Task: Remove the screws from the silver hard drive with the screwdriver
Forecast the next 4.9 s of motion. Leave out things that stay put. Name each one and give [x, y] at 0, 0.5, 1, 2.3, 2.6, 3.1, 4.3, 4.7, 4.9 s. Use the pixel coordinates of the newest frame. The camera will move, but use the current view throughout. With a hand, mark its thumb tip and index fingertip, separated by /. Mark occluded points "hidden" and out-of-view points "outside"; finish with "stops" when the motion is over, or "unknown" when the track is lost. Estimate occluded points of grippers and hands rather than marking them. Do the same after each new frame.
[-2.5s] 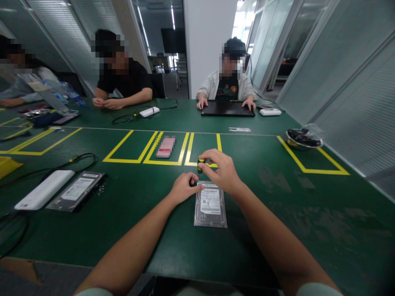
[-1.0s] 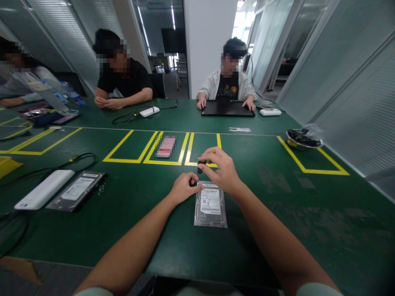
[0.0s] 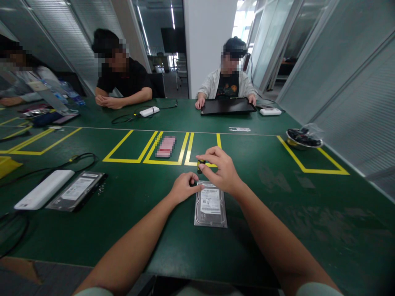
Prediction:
black and yellow screwdriver: [200, 168] [200, 167] [199, 168] [217, 164] [241, 174] [242, 180] [233, 181] [234, 187] [234, 187]
silver hard drive: [210, 204] [210, 203] [210, 204] [210, 204] [210, 203] [209, 202] [202, 197] stops
right hand: [203, 165]/[197, 159] [202, 165]/[198, 159] [201, 165]/[198, 161] [218, 165]/[216, 153] [238, 179]/[237, 166] [242, 184]/[242, 180] [228, 197]/[228, 188] [211, 222]/[207, 201] [210, 221]/[207, 201]

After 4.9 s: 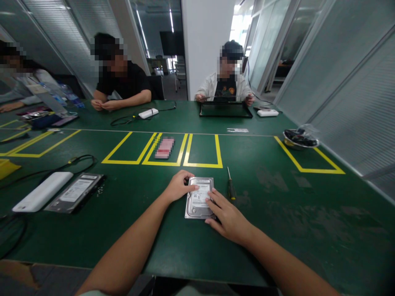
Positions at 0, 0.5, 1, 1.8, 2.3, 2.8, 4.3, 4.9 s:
left hand: [198, 187]/[195, 178] [198, 188]/[193, 179] [191, 183]/[187, 173] [102, 198]/[96, 197] [104, 195]/[98, 197] [105, 192]/[99, 195] [101, 197]/[97, 198] [100, 191]/[95, 197]

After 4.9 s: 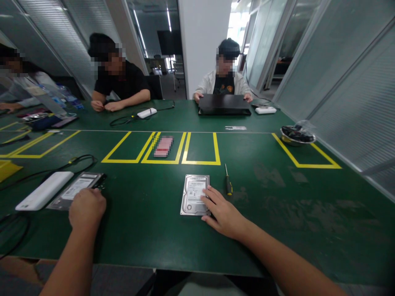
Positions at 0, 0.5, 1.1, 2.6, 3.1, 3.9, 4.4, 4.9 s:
small metal screw: hidden [159, 182] [190, 180] [209, 173] [210, 175] [209, 175] hidden hidden
left hand: [100, 189]/[95, 195] [160, 181]/[159, 184] [192, 183]/[191, 181] [207, 172]/[209, 173] [210, 174]/[211, 175] [208, 176]/[211, 177] [206, 179]/[206, 175] [203, 184]/[208, 178]
right hand: [205, 218]/[200, 199] [205, 218]/[200, 199] [205, 219]/[201, 200] [206, 220]/[201, 200] [206, 220]/[201, 199] [206, 220]/[201, 200] [207, 220]/[201, 200] [223, 191]/[223, 183]

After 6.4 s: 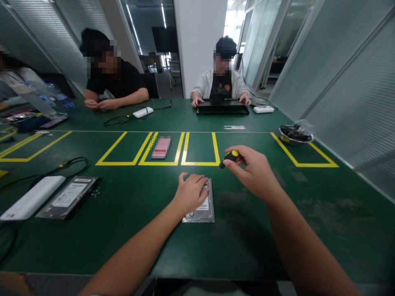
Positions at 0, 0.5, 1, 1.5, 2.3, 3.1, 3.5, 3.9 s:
black and yellow screwdriver: [226, 160] [223, 162] [222, 162] [222, 162] [222, 162] [216, 165] stops
right hand: [226, 161]/[225, 154] [223, 160]/[222, 157] [223, 160]/[221, 157] [222, 161]/[220, 159] [223, 162]/[219, 154] [219, 162]/[214, 155] stops

